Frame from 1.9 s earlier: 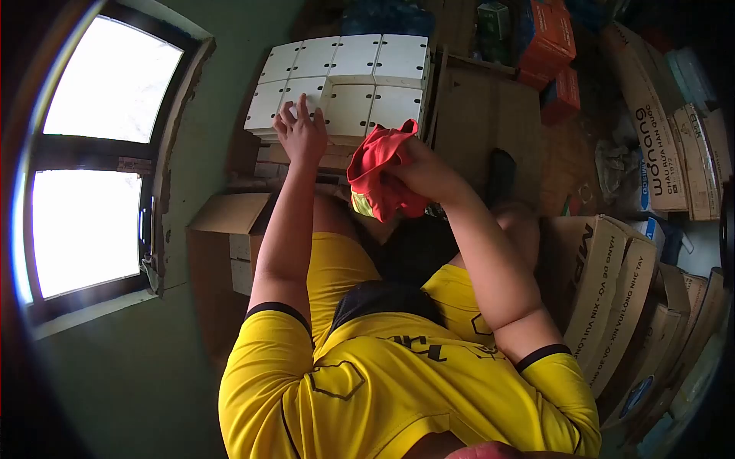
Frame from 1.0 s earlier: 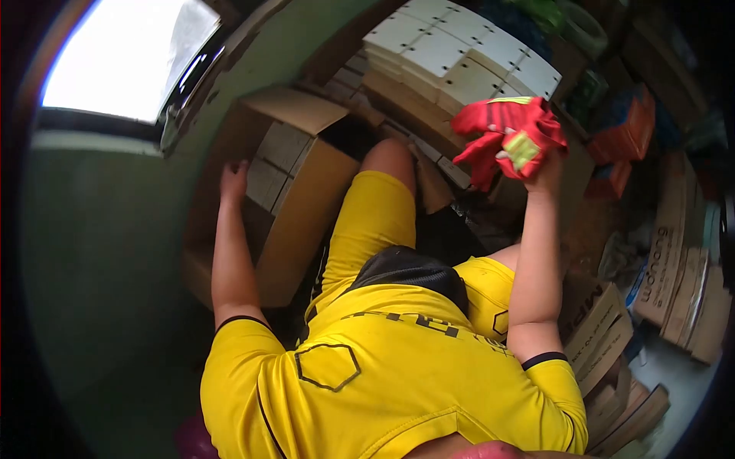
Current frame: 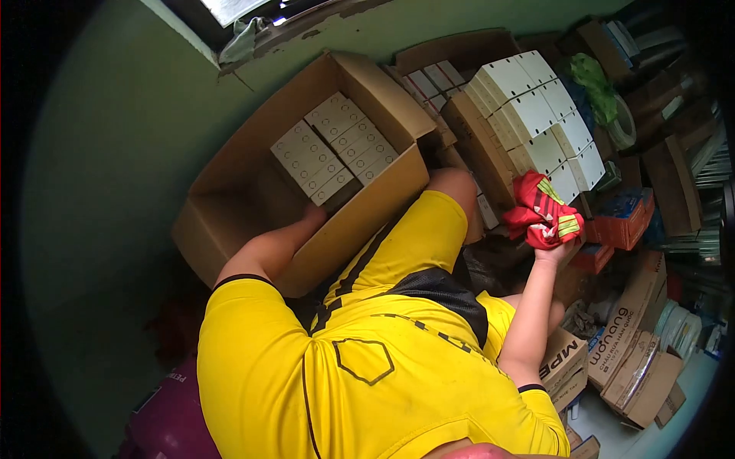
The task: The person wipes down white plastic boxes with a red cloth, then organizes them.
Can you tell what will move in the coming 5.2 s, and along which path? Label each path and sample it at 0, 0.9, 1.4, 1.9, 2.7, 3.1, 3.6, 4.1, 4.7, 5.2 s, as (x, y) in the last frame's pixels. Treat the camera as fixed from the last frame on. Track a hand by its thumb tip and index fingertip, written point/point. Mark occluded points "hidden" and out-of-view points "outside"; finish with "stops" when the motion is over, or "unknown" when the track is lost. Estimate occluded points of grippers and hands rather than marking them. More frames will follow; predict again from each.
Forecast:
red cloth: (543, 213) (564, 225) (582, 222) (595, 230) (564, 225) (573, 224) (593, 237) (607, 256) (594, 249) (596, 249)
white plastic box: (338, 200) (533, 190) (571, 206) (578, 210) (549, 196) (544, 209) (560, 196) (588, 211) (592, 214) (577, 226)
left hand: (326, 206)/(328, 208) (505, 194)/(525, 168) (568, 195)/(568, 193) (578, 209)/(571, 203) (547, 195)/(537, 195) (546, 208)/(535, 198) (559, 193)/(560, 195) (588, 225)/(592, 216) (597, 209)/(594, 203) (584, 219)/(585, 206)
right hand: (577, 228)/(563, 203) (566, 220)/(560, 188) (601, 225)/(593, 211) (612, 241)/(605, 218) (566, 224)/(582, 215) (591, 231)/(590, 216) (582, 239)/(608, 232) (599, 253)/(624, 251) (592, 255)/(613, 237) (595, 254)/(615, 245)

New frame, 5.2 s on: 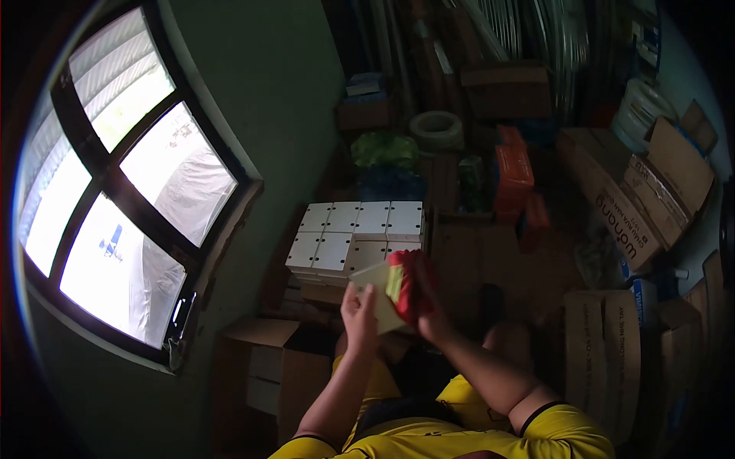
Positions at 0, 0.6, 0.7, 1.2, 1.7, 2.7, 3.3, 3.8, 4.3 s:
red cloth: (408, 287) (434, 287) (426, 285) (366, 319) (393, 293) (404, 287) (425, 289) (428, 301) (418, 308)
white plastic box: (380, 295) (399, 317) (394, 314) (359, 326) (363, 320) (392, 321) (392, 302) (387, 297) (378, 300)
left hand: (373, 288)/(371, 277) (407, 313)/(392, 280) (393, 308)/(377, 280) (346, 314)/(360, 306) (345, 314)/(345, 302) (388, 309)/(376, 282) (371, 310)/(355, 288) (370, 302)/(362, 302) (353, 300)/(353, 299)
right hand: (413, 290)/(421, 260) (435, 278)/(430, 274) (423, 281)/(427, 268) (372, 327)/(375, 292) (391, 307)/(393, 290) (404, 292)/(410, 273) (433, 276)/(419, 273) (432, 296)/(427, 284) (406, 312)/(405, 296)

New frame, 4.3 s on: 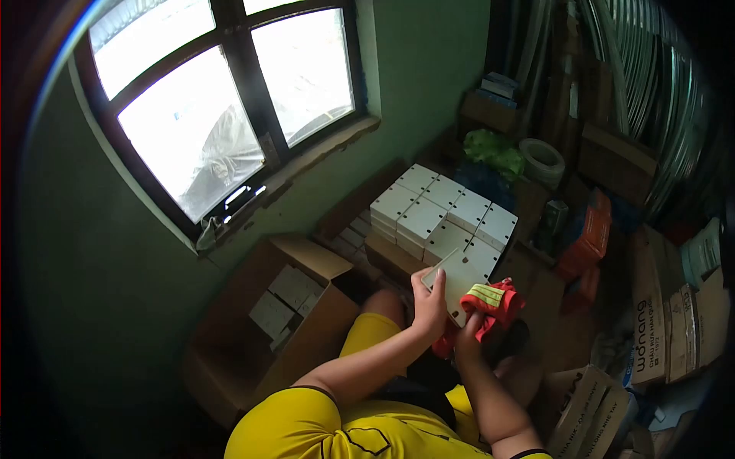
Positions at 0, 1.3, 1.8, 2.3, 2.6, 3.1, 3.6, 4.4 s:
red cloth: (488, 309) (471, 316) (496, 298) (480, 299) (479, 286) (465, 289) (500, 293) (498, 297)
white plastic box: (458, 283) (434, 325) (465, 298) (452, 277) (450, 303) (448, 291) (471, 314) (472, 313)
left hand: (439, 272)/(434, 271) (467, 293)/(458, 261) (441, 267)/(445, 263) (438, 263)/(436, 259) (459, 287)/(453, 267) (442, 276)/(442, 281) (477, 312)/(472, 303) (469, 296)/(468, 307)
right hand: (476, 307)/(482, 292) (459, 326)/(468, 299) (514, 292)/(493, 279) (483, 297)/(470, 287) (458, 293)/(476, 273) (467, 299)/(451, 296) (497, 299)/(490, 285) (491, 294)/(486, 285)

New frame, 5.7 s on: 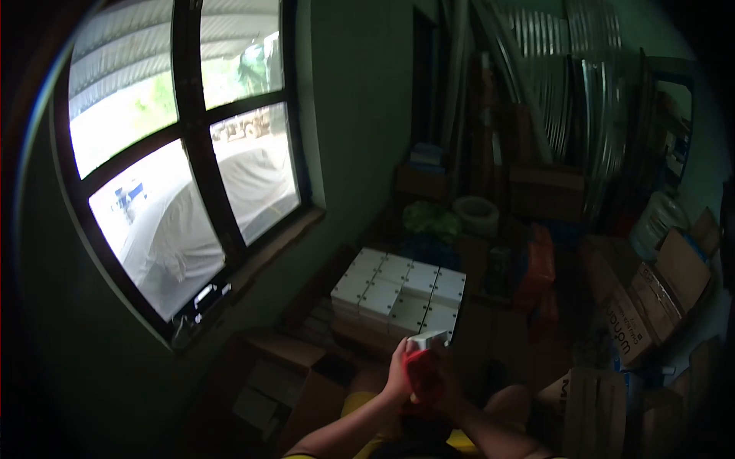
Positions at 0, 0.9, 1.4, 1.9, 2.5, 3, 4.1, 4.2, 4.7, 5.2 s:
red cloth: (424, 374) (452, 380) (445, 361) (450, 359) (470, 340) (473, 337) (457, 348) (454, 351) (452, 369) (437, 357)
white plastic box: (428, 350) (430, 358) (397, 339) (436, 331) (414, 302) stops
white plastic box: hidden (275, 425) hidden hidden hidden hidden hidden hidden (285, 435) (259, 422)
left hand: (416, 344)/(416, 341) (401, 344)/(403, 342) (386, 344)/(375, 327) (439, 348)/(422, 320) (422, 321)/(412, 298) (424, 322)/(413, 302) (308, 333)/(286, 318) (260, 363)/(241, 358) (281, 437)/(269, 432) (235, 409)/(235, 405)
right hand: (414, 388)/(428, 350) (454, 352)/(441, 350) (444, 340)/(444, 332) (443, 343)/(444, 331) (478, 313)/(471, 316) (477, 314)/(474, 315) (464, 317)/(458, 320) (461, 318)/(454, 321) (460, 339)/(455, 341) (473, 319)/(444, 321)

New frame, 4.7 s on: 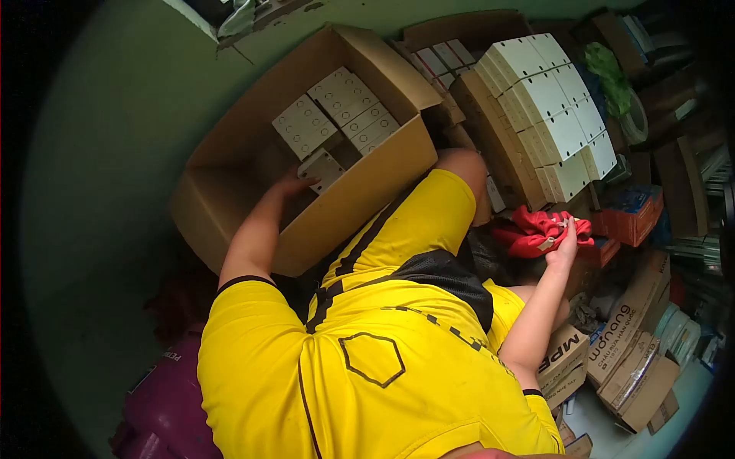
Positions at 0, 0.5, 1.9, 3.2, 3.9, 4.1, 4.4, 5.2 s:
red cloth: (540, 233) (547, 215) (588, 232) (587, 236) (561, 229) (546, 231) (571, 243) (559, 247)
white plastic box: (322, 171) (302, 152) (549, 215) (547, 201) (523, 195) (531, 175) (516, 236) (536, 239)
left hand: (320, 179)/(307, 167) (281, 137)/(283, 130) (579, 235)/(579, 196) (568, 204)/(560, 184) (565, 202)/(561, 178) (568, 181)/(561, 159) (561, 236)/(564, 203) (584, 239)/(610, 192)
right hand: (572, 218)/(565, 213) (605, 227)/(583, 193) (603, 230)/(595, 213) (596, 237)/(596, 227) (575, 227)/(579, 203) (557, 227)/(567, 204) (581, 241)/(584, 220) (566, 236)/(570, 221)

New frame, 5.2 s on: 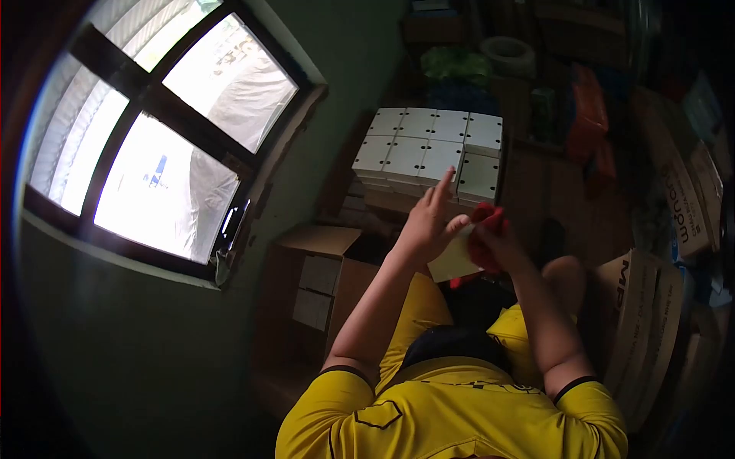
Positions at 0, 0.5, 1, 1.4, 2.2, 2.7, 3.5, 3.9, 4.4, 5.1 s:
red cloth: (486, 238) (510, 229) (519, 219) (505, 218) (505, 214) (486, 224) (478, 252) (491, 256) (499, 269) (506, 268)
white plastic box: (456, 255) (475, 211) (488, 199) (482, 247) (479, 267) (463, 286) (469, 289) (468, 242) (463, 274) (464, 248)
left hand: (467, 219)/(444, 169) (457, 210)/(452, 207) (457, 194)/(465, 198) (484, 224)/(468, 211) (453, 232)/(471, 229) (447, 248)/(448, 228) (455, 244)/(463, 234) (455, 227)/(454, 209) (485, 236)/(476, 239) (438, 233)/(451, 226)
right hand: (475, 227)/(476, 212) (525, 193)/(515, 195) (520, 207)/(507, 209) (504, 204)/(502, 194) (539, 207)/(535, 175) (517, 217)/(510, 204) (478, 258)/(493, 196) (487, 258)/(512, 219) (491, 276)/(505, 227) (499, 257)/(500, 241)

